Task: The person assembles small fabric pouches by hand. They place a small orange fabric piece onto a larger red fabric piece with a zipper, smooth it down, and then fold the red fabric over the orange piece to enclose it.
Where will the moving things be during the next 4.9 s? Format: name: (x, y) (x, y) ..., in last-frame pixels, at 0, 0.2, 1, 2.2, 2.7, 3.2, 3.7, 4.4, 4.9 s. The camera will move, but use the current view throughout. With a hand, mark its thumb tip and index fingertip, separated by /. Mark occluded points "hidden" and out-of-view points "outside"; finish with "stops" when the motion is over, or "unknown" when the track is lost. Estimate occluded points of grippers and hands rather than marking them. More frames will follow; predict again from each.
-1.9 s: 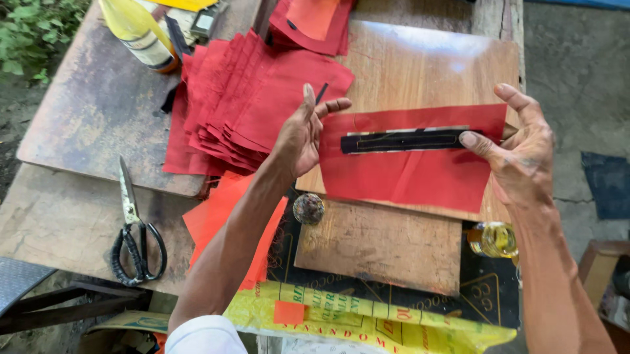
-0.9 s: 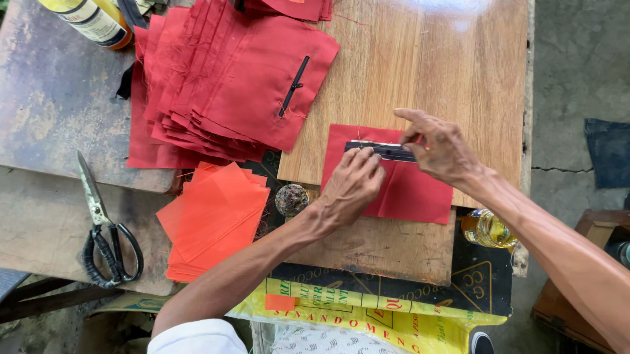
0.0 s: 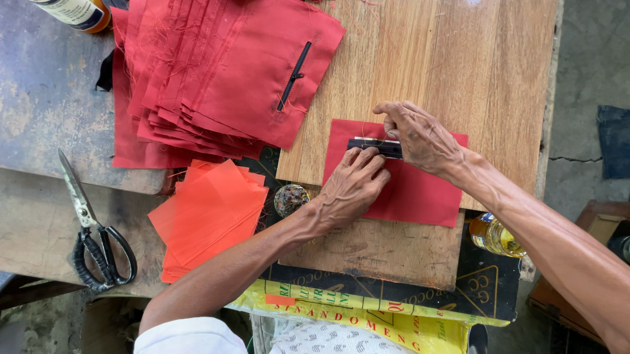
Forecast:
left hand: (376, 186)/(380, 176) (378, 185)/(381, 174) (381, 188)/(387, 171) (374, 193)/(389, 175) (376, 193)/(389, 171) (374, 188)/(384, 165) (354, 188)/(366, 177) (300, 133)/(310, 129) (361, 169)/(363, 166)
right hand: (397, 132)/(381, 111) (392, 128)/(377, 106) (392, 110)/(378, 91) (376, 113)/(354, 102) (392, 104)/(375, 82) (414, 149)/(388, 100) (396, 151)/(385, 104) (397, 148)/(388, 103) (397, 147)/(386, 98)

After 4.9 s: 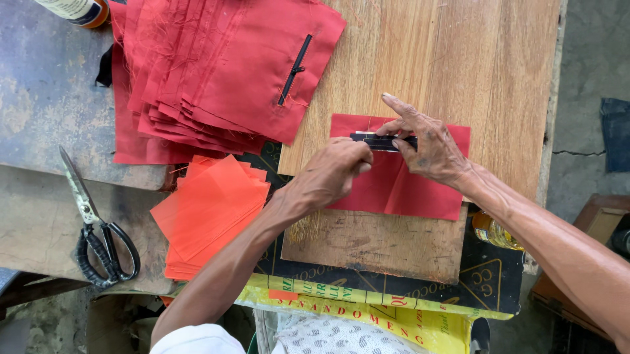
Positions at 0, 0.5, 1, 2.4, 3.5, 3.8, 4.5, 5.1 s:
small orange fabric piece: (210, 208) (210, 208) (210, 208) (210, 208) (210, 208) (210, 208) (186, 226) (424, 252)
left hand: (363, 163)/(364, 160) (354, 168)/(357, 165) (338, 150)/(343, 150) (301, 220)/(280, 189) (285, 213)/(258, 182) (160, 207)/(133, 201) (183, 244)/(170, 226) (355, 286)/(385, 266)
right hand: (397, 142)/(387, 92) (399, 138)/(398, 81) (403, 132)/(400, 97) (308, 189)/(298, 181) (307, 212)/(306, 182) (305, 219)/(302, 191) (310, 233)/(327, 182) (431, 275)/(506, 220)

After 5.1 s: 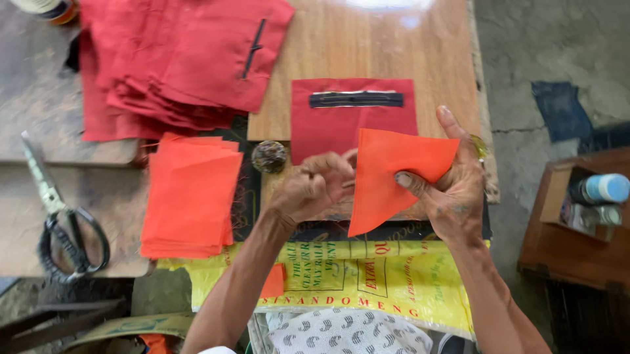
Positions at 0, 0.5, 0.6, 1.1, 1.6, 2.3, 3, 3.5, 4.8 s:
small orange fabric piece: (394, 175) (436, 217) (431, 223) (408, 191) (407, 190) (403, 179) stops
left hand: (331, 192)/(357, 178) (423, 225)/(452, 205) (417, 215)/(445, 196) (392, 184)/(419, 165) (390, 181)/(420, 161) (389, 172)/(419, 150) (388, 171)/(418, 151) stops
right hand: (397, 173)/(444, 109) (512, 170)/(509, 142) (509, 176)/(487, 153) (497, 174)/(472, 156) (511, 173)/(485, 156) (527, 194)/(513, 179) (513, 190)/(493, 157) (495, 176)/(468, 157) (513, 188)/(492, 163)

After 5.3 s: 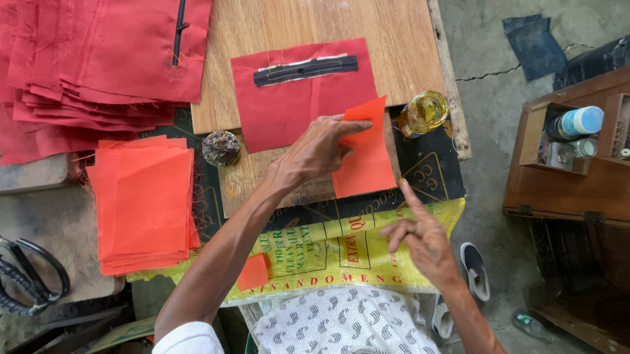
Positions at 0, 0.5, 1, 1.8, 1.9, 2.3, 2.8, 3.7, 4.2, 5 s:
small orange fabric piece: (363, 150) (362, 151) (362, 150) (362, 162) (367, 163) (398, 166) (344, 167) (339, 169) stops
left hand: (340, 152)/(367, 123) (339, 150)/(365, 123) (336, 148)/(364, 122) (328, 146)/(355, 143) (324, 161)/(356, 152) (383, 201)/(404, 154) (325, 185)/(318, 153) (305, 178)/(307, 153) (304, 175)/(302, 149) (307, 163)/(305, 134)
right hand: (406, 237)/(404, 186) (396, 242)/(396, 185) (373, 243)/(361, 190) (460, 132)/(426, 116) (461, 136)/(424, 117) (474, 129)/(448, 105) (471, 143)/(443, 125) (377, 244)/(386, 186) (347, 253)/(331, 198) (333, 251)/(310, 205)

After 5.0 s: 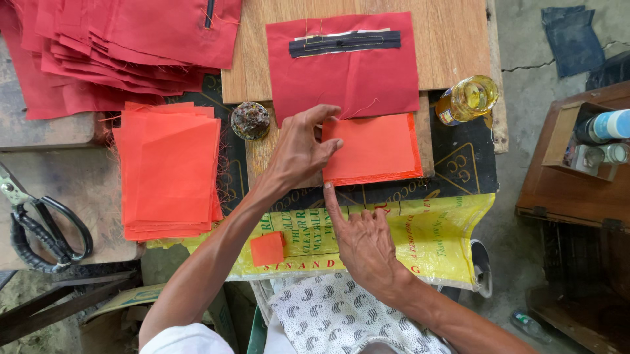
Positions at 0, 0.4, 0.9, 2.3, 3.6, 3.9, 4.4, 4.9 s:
small orange fabric piece: (371, 149) (375, 155) (376, 155) (405, 141) (402, 132) stops
left hand: (339, 142)/(339, 112) (349, 139)/(363, 134) (365, 141)/(382, 140) (385, 144)/(401, 108) (378, 145)/(402, 97) (382, 140)/(399, 98) (392, 130)/(402, 96) (395, 109)/(402, 100)
right hand: (353, 235)/(335, 186) (531, 129)/(501, 113) (502, 117)/(474, 112) (507, 111)/(481, 112) (389, 234)/(386, 175) (400, 230)/(379, 176) (397, 229)/(384, 179) (408, 227)/(393, 185)

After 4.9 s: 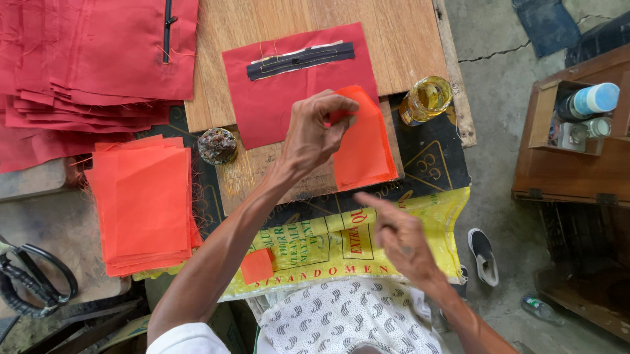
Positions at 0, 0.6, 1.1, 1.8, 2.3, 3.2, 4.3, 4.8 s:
small orange fabric piece: (363, 141) (366, 143) (367, 147) (428, 143) (348, 157) (341, 162) (339, 164) (337, 166)
left hand: (351, 118)/(357, 108) (347, 116)/(370, 111) (342, 128)/(372, 122) (388, 163)/(433, 123) (317, 173)/(313, 141) (307, 175)/(305, 144) (301, 171)/(298, 141) (301, 174)/(296, 142)
right hand: (385, 231)/(363, 192) (461, 121)/(428, 103) (479, 110)/(446, 95) (569, 104)/(535, 87) (429, 214)/(409, 198) (374, 239)/(368, 185) (338, 237)/(306, 198) (388, 235)/(391, 178)

